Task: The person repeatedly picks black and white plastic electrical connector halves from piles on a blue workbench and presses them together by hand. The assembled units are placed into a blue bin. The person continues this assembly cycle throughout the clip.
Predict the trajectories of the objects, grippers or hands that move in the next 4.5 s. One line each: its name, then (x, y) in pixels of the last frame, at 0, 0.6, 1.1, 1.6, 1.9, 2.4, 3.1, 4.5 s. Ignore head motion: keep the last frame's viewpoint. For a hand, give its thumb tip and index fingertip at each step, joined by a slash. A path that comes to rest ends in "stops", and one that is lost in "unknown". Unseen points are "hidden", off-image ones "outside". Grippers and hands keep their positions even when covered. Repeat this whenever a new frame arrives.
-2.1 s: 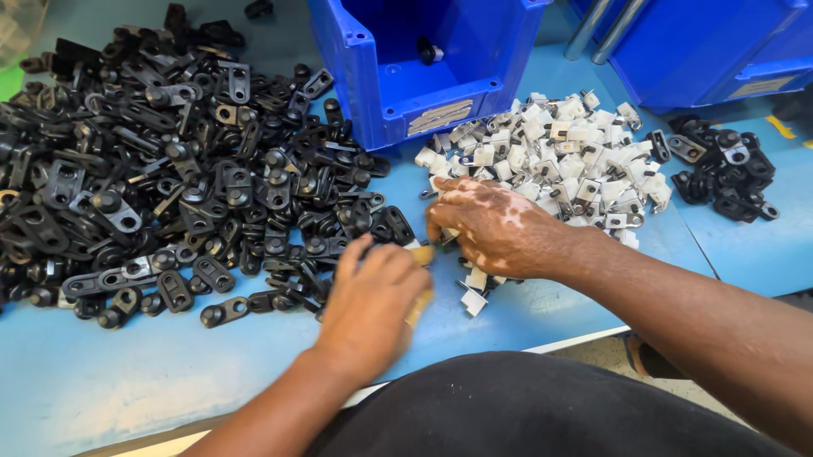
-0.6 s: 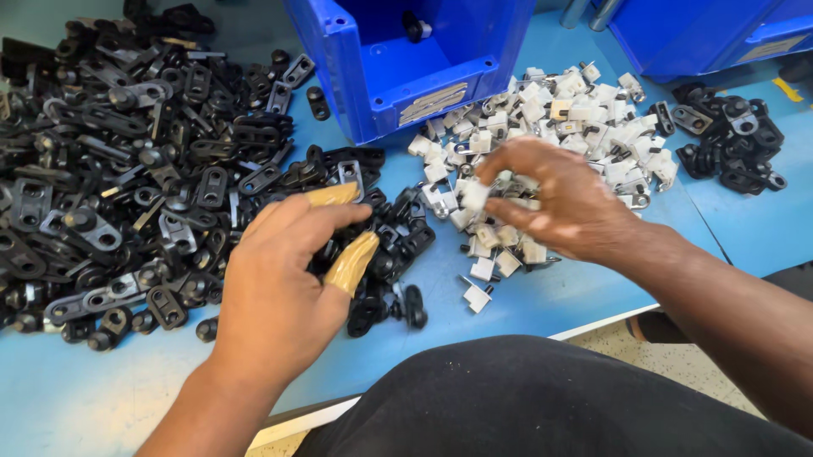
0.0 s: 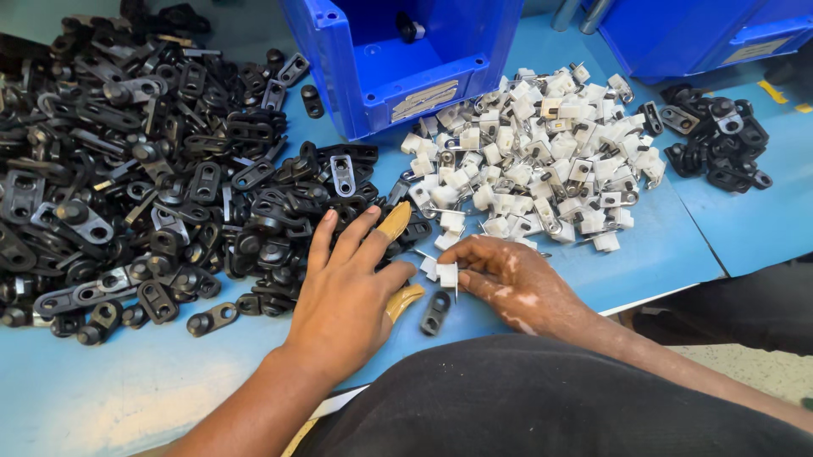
black plastic link: hidden (376, 256) (394, 246) (416, 232) (420, 233) (450, 210) (460, 188) hidden
white connector with metal bracket: (447, 274) (523, 323) (453, 213) (448, 208) (463, 204) (471, 187) (500, 128) (476, 157)
left hand: (387, 298)/(407, 279) (345, 237)/(369, 232) (389, 228)/(391, 208) (402, 199)/(396, 173) (390, 211)/(413, 199) (413, 193)/(440, 195) (426, 168)/(434, 139) (419, 145)/(405, 91)
right hand: (462, 279)/(450, 267) (540, 319)/(505, 330) (451, 239)/(451, 212) (455, 231)/(442, 195) (465, 232)/(446, 191) (481, 205)/(469, 162) (484, 178)/(523, 99) (471, 213)/(486, 142)

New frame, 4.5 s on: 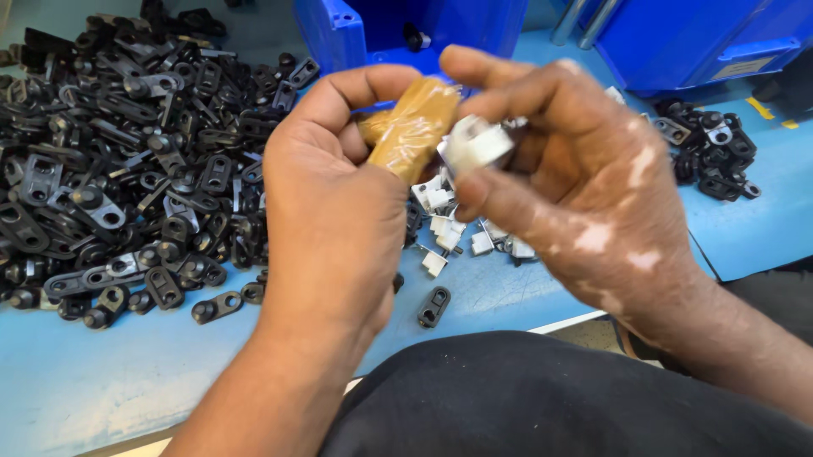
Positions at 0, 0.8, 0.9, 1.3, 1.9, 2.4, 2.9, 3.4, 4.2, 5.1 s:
black plastic link: hidden (492, 156) (487, 148) (475, 92) (413, 187) (416, 183) (417, 37) hidden hidden hidden
white connector with metal bracket: (476, 145) (509, 178) (504, 172) (478, 112) (402, 181) (403, 185) (414, 29) hidden hidden hidden
black plastic link: (433, 306) (433, 306) (433, 306) (438, 290) (425, 302) (452, 304) (411, 280) (413, 242) (421, 190) (442, 166)
white connector with metal bracket: (433, 263) (433, 263) (433, 263) (433, 263) (433, 263) (433, 263) (433, 263) (438, 233) (447, 179) (484, 114)
left hand: (427, 131)/(415, 85) (456, 159)/(461, 83) (433, 188)/(433, 123) (456, 314)/(430, 290) (402, 328)/(422, 294) (433, 328)/(444, 302) (380, 294)/(389, 258) (376, 235)/(403, 213) (400, 186)/(423, 184) (435, 148)/(426, 107)
right hand: (474, 185)/(486, 127) (457, 218)/(525, 146) (454, 218)/(520, 144) (484, 215)/(485, 161) (450, 264)/(447, 258) (403, 205)/(419, 170) (435, 203)/(424, 184) (463, 267)/(444, 258) (456, 193)/(441, 157) (467, 159)/(508, 95)

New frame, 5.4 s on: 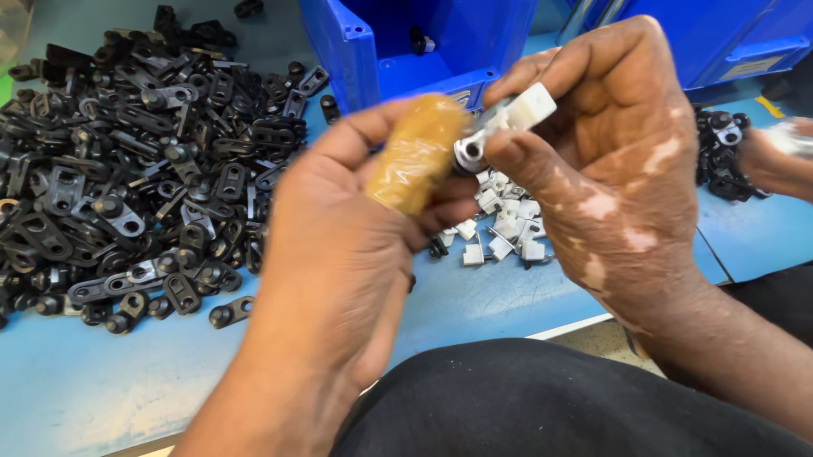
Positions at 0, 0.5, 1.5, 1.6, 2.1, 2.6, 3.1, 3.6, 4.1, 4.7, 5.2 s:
black plastic link: (478, 137) (476, 118) (482, 131) (492, 128) hidden hidden hidden hidden hidden hidden hidden
white connector with metal bracket: (525, 109) (546, 116) (491, 159) (501, 172) hidden hidden hidden hidden hidden hidden hidden
black plastic link: hidden hidden hidden hidden hidden (471, 321) (437, 272) (433, 168) (453, 153) (448, 140) (463, 164)
white connector with metal bracket: (473, 254) (473, 254) (473, 254) (473, 254) (473, 254) (519, 222) (508, 219) hidden (447, 115) (450, 118) (453, 108)
left hand: (441, 148)/(431, 123) (453, 126)/(436, 85) (441, 159)/(425, 108) (450, 194)/(432, 139) (428, 234)/(432, 210) (450, 312)/(464, 298) (440, 263)/(461, 252) (406, 178)/(440, 186) (434, 171)/(435, 99) (429, 151)/(433, 96) (423, 135)/(439, 119)
right hand: (491, 147)/(548, 100) (492, 123)/(512, 90) (459, 212)/(518, 136) (451, 217)/(498, 148) (491, 255)/(485, 219) (503, 271)/(511, 249) (508, 254)/(497, 229) (490, 194)/(482, 152) (461, 136)/(451, 109) (480, 149)/(479, 103) (473, 140)/(466, 99)

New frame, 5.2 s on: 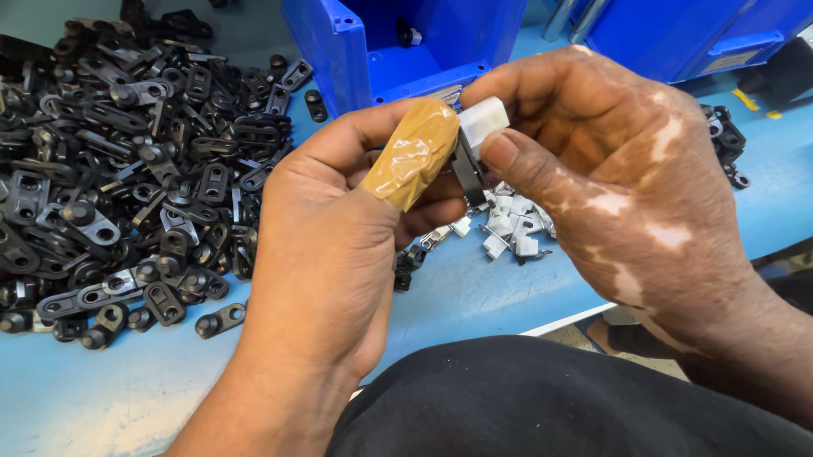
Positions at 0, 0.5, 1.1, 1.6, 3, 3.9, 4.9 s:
black plastic link: (466, 171) (463, 122) (444, 96) (448, 104) (448, 55) (441, 121) hidden
white connector with metal bracket: (483, 123) (487, 91) (463, 44) (466, 41) (544, 45) (455, 146) hidden
left hand: (425, 142)/(440, 124) (442, 163)/(442, 88) (391, 110)/(412, 17) (392, 95)/(418, 31) (418, 24)/outside (409, 137)/(405, 82) (371, 221)/(365, 189)
right hand: (479, 148)/(469, 105) (451, 78)/(433, 45) (505, 86)/(483, 35) (490, 97)/(464, 58) (483, 64)/(495, 73) (421, 194)/(497, 125) (465, 229)/(455, 211)

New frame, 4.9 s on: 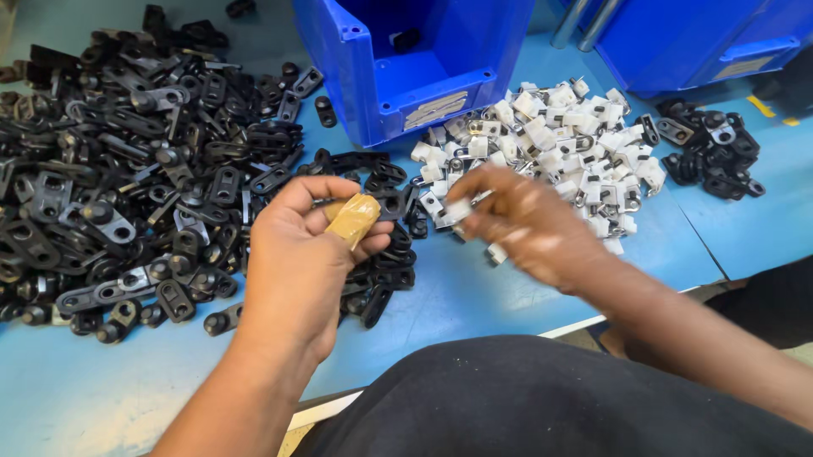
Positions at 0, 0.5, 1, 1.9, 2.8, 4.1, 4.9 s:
black plastic link: (387, 204) (411, 174) (425, 165) (413, 157) (420, 118) (447, 97) (479, 106)
white connector with metal bracket: (459, 211) (457, 160) (458, 160) (469, 141) (450, 106) (510, 82) (478, 160)
left hand: (369, 215)/(363, 183) (380, 187)/(397, 151) (414, 205)/(411, 145) (394, 156)/(424, 162) (426, 146)/(405, 57) (412, 104)/(395, 69) (443, 152)/(426, 97)
right hand: (465, 224)/(455, 205) (464, 184)/(459, 146) (457, 162)/(442, 133) (474, 172)/(475, 112) (460, 148)/(465, 88) (477, 109)/(488, 81) (442, 207)/(500, 131)

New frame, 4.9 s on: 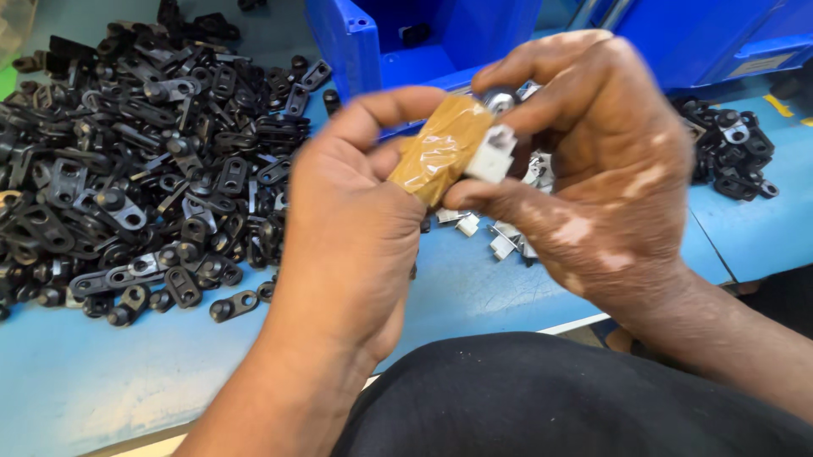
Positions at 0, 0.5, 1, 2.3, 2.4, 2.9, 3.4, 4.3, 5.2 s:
black plastic link: (493, 102) (479, 184) hidden hidden hidden hidden hidden hidden hidden
white connector with metal bracket: (492, 155) (497, 194) hidden hidden hidden hidden hidden hidden hidden
black plastic link: hidden hidden (404, 200) (467, 159) (457, 150) (482, 153) (461, 82) (463, 129) hidden
white connector with metal bracket: hidden hidden (459, 210) (495, 137) (493, 138) (483, 101) (488, 68) (529, 77) (515, 73)
left hand: (456, 147)/(441, 94) (425, 226)/(419, 198) (412, 213)/(411, 198) (423, 168)/(455, 167) (421, 165)/(456, 164) (443, 144)/(446, 87) (447, 118)/(445, 39) (439, 128)/(440, 94) (470, 41)/(436, 7)
right hand: (456, 200)/(513, 126) (485, 211)/(499, 150) (454, 222)/(458, 199) (498, 166)/(513, 112) (498, 166)/(510, 116) (476, 118)/(478, 82) (488, 91)/(485, 60) (489, 108)/(546, 46) (483, 120)/(523, 61)

